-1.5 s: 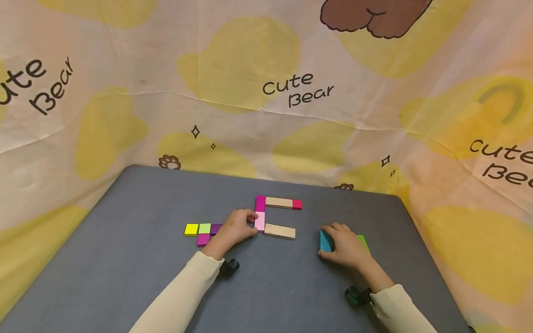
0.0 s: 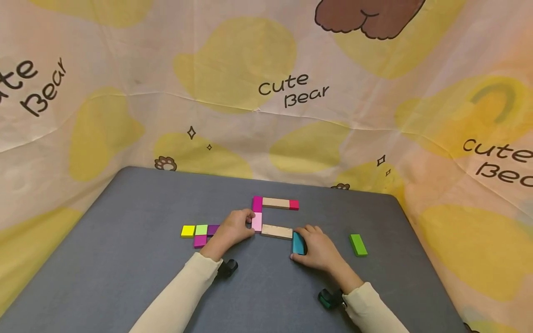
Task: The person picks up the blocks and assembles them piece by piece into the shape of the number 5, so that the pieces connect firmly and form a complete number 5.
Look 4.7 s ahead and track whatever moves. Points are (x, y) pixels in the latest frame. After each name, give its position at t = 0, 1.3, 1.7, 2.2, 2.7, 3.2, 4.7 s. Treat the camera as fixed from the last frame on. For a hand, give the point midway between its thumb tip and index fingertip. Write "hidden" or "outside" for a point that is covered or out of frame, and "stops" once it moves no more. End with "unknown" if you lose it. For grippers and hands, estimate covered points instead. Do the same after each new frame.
right hand: (290, 244) (291, 245) (291, 244) (309, 237) (336, 237) (347, 244) (349, 247)

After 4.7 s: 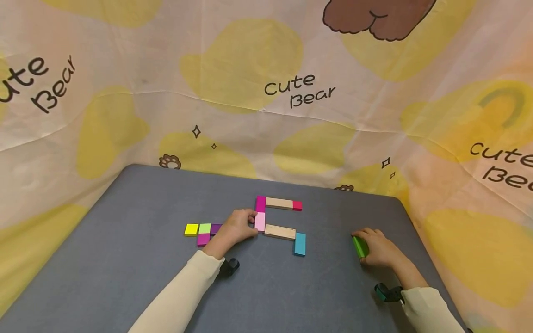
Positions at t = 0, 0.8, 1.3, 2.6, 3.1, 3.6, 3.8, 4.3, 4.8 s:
green rectangular block: (359, 246) (344, 247) (330, 254) (298, 274) (297, 272) (296, 273) (296, 270) (295, 266) (295, 265)
right hand: (353, 249) (337, 246) (322, 254) (288, 275) (288, 274) (293, 274) (293, 273) (292, 270) (291, 268)

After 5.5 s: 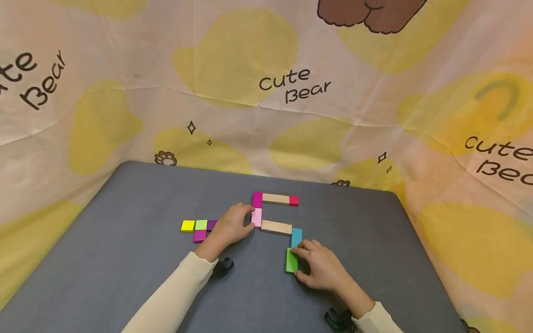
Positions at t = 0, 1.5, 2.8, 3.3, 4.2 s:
purple rectangular block: (212, 225) (219, 225) (248, 249) (261, 261) (272, 268)
left hand: (251, 219) (216, 226) (245, 252) (258, 263) (270, 270)

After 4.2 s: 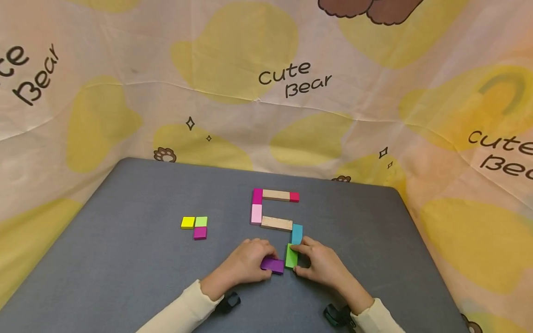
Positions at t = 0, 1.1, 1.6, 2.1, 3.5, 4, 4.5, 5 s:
magenta square block: (200, 232) (200, 232) (200, 232) hidden (200, 233) (201, 235) (207, 239) (226, 246)
left hand: (270, 267) (272, 265) (253, 250) (225, 241) (197, 235) (197, 236) (203, 241) (222, 248)

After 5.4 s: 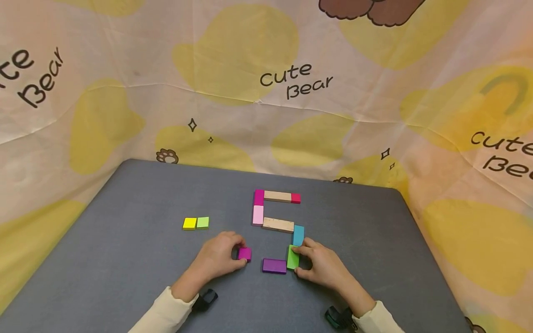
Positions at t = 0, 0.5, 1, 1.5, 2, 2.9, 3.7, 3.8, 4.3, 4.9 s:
magenta square block: (245, 253) (253, 256) (257, 257) stops
left hand: (241, 256) (251, 259) (253, 260) (253, 260) (254, 261) (248, 252) (218, 229) (215, 228) (203, 222) (199, 222)

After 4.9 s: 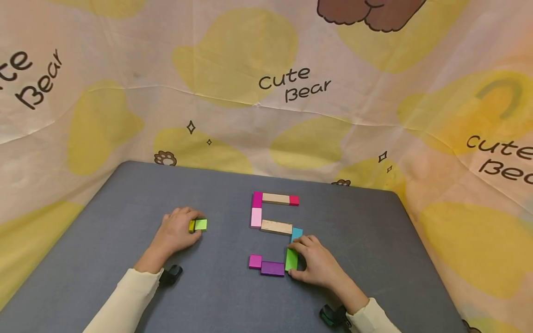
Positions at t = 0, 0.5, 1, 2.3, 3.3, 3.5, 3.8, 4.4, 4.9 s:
light green square block: (201, 224) (201, 224) (209, 228) (231, 243) (243, 255) stops
left hand: (197, 224) (198, 224) (208, 228) (228, 244) (239, 259) stops

